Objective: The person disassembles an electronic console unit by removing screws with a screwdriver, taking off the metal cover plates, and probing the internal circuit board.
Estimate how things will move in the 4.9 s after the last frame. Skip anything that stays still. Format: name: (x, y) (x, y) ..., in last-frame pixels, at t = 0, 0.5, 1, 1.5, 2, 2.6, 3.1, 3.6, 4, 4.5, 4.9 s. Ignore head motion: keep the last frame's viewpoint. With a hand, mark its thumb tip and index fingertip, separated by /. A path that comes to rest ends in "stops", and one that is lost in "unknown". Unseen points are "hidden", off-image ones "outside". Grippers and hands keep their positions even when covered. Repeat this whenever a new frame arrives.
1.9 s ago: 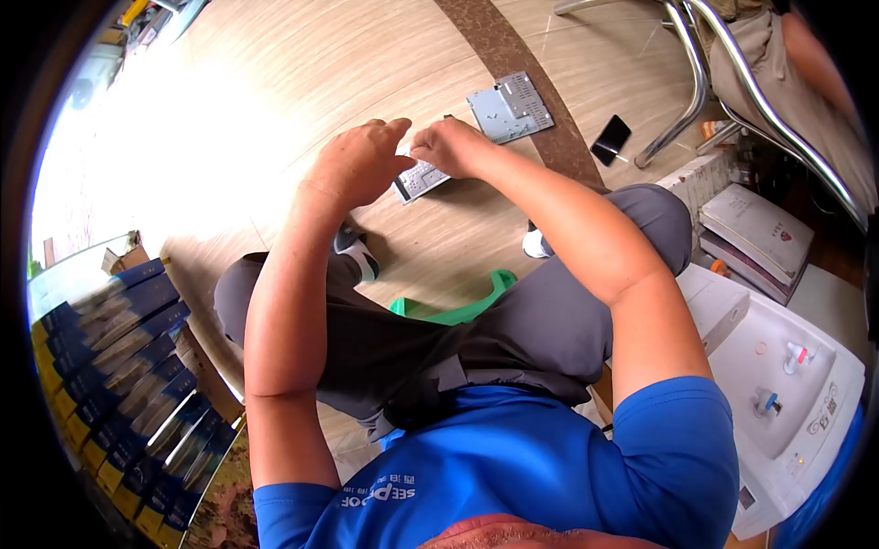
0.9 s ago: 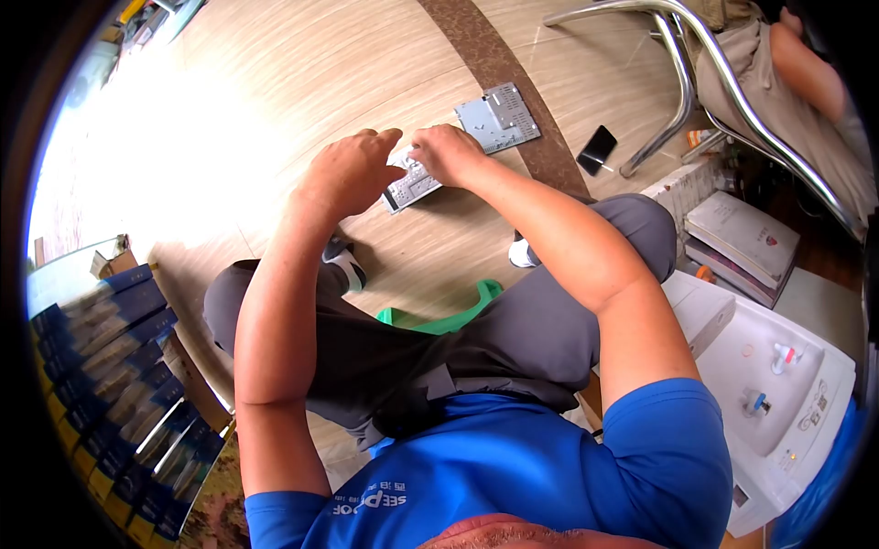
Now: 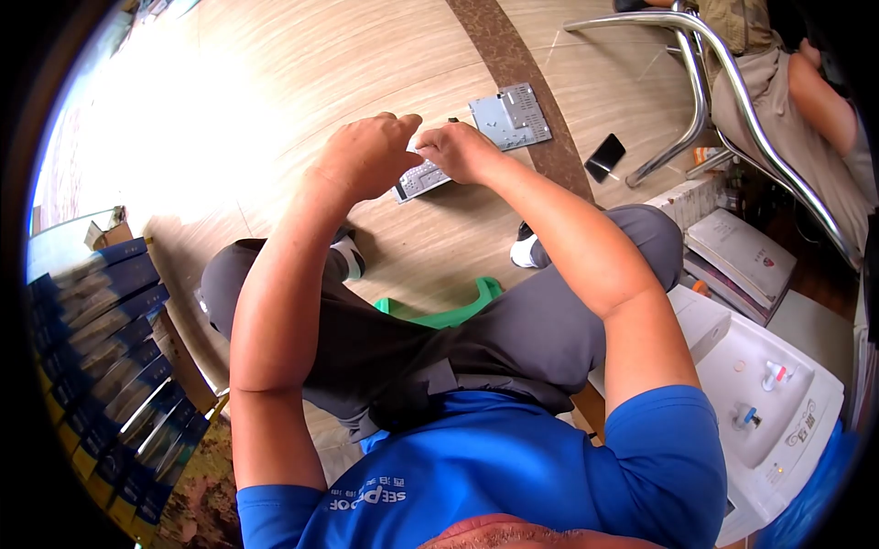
green-handled screwdriver: (436, 134) (440, 128) (445, 121) (472, 91) (463, 92) (458, 93) (475, 92) (470, 94) (486, 82) (488, 56) (491, 8)
left hand: (414, 160)/(412, 124) (412, 159)/(410, 123) (400, 138)/(400, 108) (423, 130)/(416, 102) (430, 118)/(426, 108) (423, 119)/(424, 112) (419, 112)/(418, 108) (381, 70)/(381, 59) (424, 68)/(427, 78) (436, 19)/(463, 57) outside/(461, 1)
right hand: (421, 152)/(425, 150) (425, 146)/(442, 150) (447, 107)/(457, 118) (493, 77)/(499, 91) (490, 71)/(491, 81) (482, 79)/(478, 82) (473, 96)/(473, 78) (477, 108)/(476, 93) (465, 95)/(473, 92) (452, 54)/(453, 50) outside

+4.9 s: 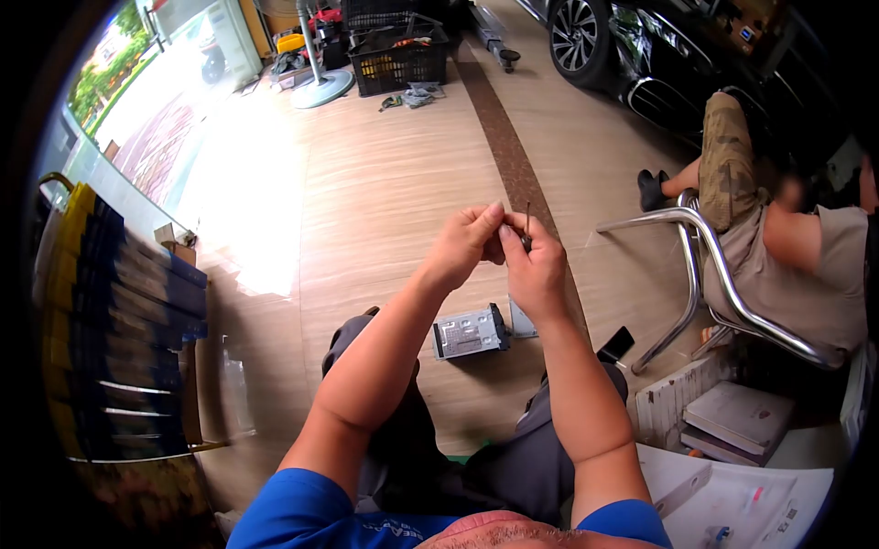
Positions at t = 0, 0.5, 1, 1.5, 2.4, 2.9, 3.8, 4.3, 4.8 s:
green-handled screwdriver: (526, 239) (524, 230) (510, 224) (503, 225) (500, 235) hidden hidden hidden (574, 443)
left hand: (492, 202)/(512, 228) (506, 197)/(515, 227) (497, 208)/(494, 226) (482, 213)/(485, 228) (478, 219)/(484, 231) (439, 213)/(443, 218) (400, 251)/(408, 243) (392, 235)/(403, 224) (404, 216)/(412, 213)
right hand: (504, 228)/(501, 219) (513, 222)/(514, 219) (503, 219)/(506, 218) (488, 231)/(493, 218) (487, 236)/(492, 219) (510, 258)/(514, 249) (554, 285)/(552, 277) (726, 297)/(724, 296) (565, 440)/(559, 447)

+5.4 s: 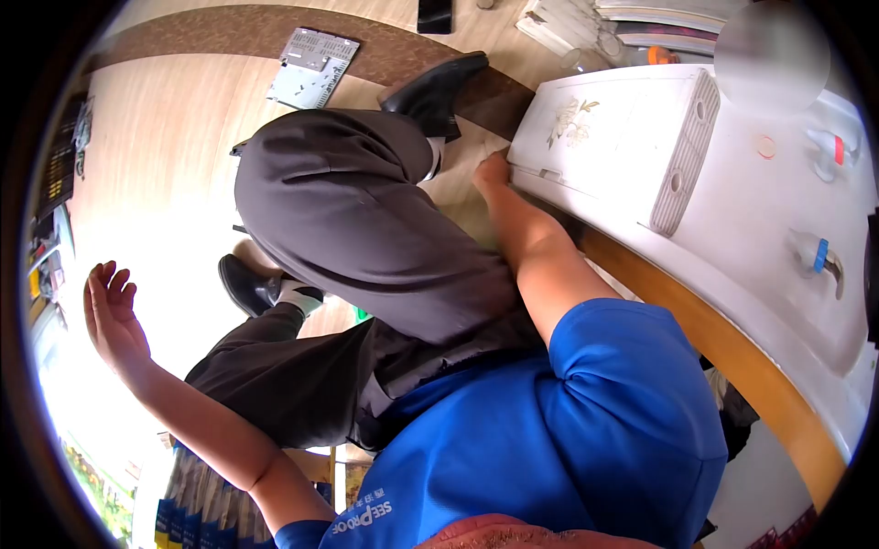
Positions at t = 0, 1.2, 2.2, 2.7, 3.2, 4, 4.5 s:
green-handled screwdriver: hidden hidden (323, 64) (274, 115) (197, 240) (217, 247) (223, 244)
left hand: (94, 284)/(101, 265) (103, 277)/(104, 261) (150, 289)/(138, 272) (133, 306)/(121, 287) (143, 310)/(138, 304) (126, 297)/(128, 293) (129, 308)/(131, 303)
right hand: (480, 165)/(487, 161) outside (331, 79)/(330, 73) (303, 69)/(300, 63) (203, 248)/(185, 235) (220, 254)/(218, 244) (226, 251)/(223, 240)

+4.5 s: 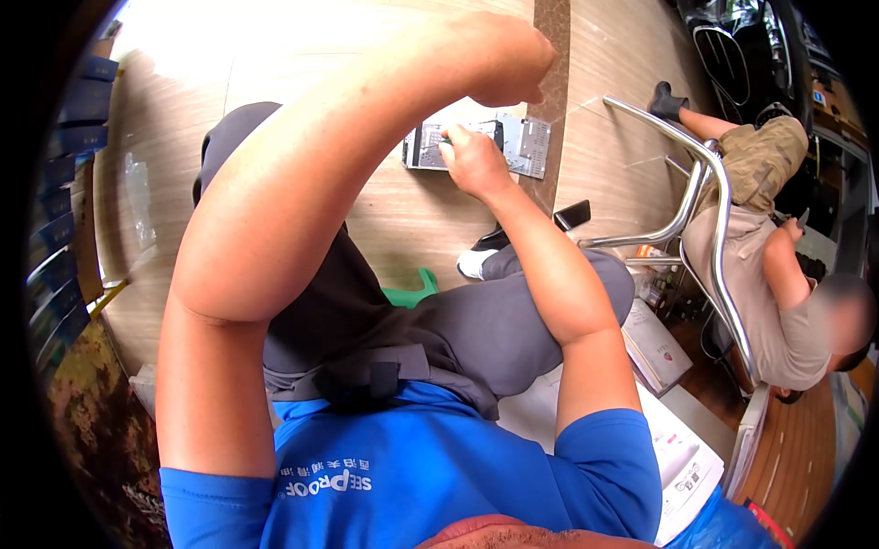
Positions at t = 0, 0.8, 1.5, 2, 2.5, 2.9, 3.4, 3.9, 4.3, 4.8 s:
green-handled screwdriver: (446, 140) (446, 138) (439, 139) (429, 147) (449, 136) (437, 141) (437, 140) (443, 138) (455, 134) (452, 137)
left hand: (529, 96)/(509, 80) (533, 97)/(516, 79) (526, 95)/(503, 77) (520, 96)/(498, 80) (525, 95)/(510, 75) (520, 85)/(514, 62) (525, 94)/(525, 60) (527, 93)/(534, 57) stops
right hand: (442, 146)/(447, 137) (443, 146)/(447, 138) (437, 144)/(445, 141) (432, 151)/(430, 146) (443, 138)/(443, 132) (433, 146)/(433, 140) (437, 141)/(434, 134) (441, 141)/(436, 130) (450, 139)/(453, 134) (449, 141)/(445, 138)

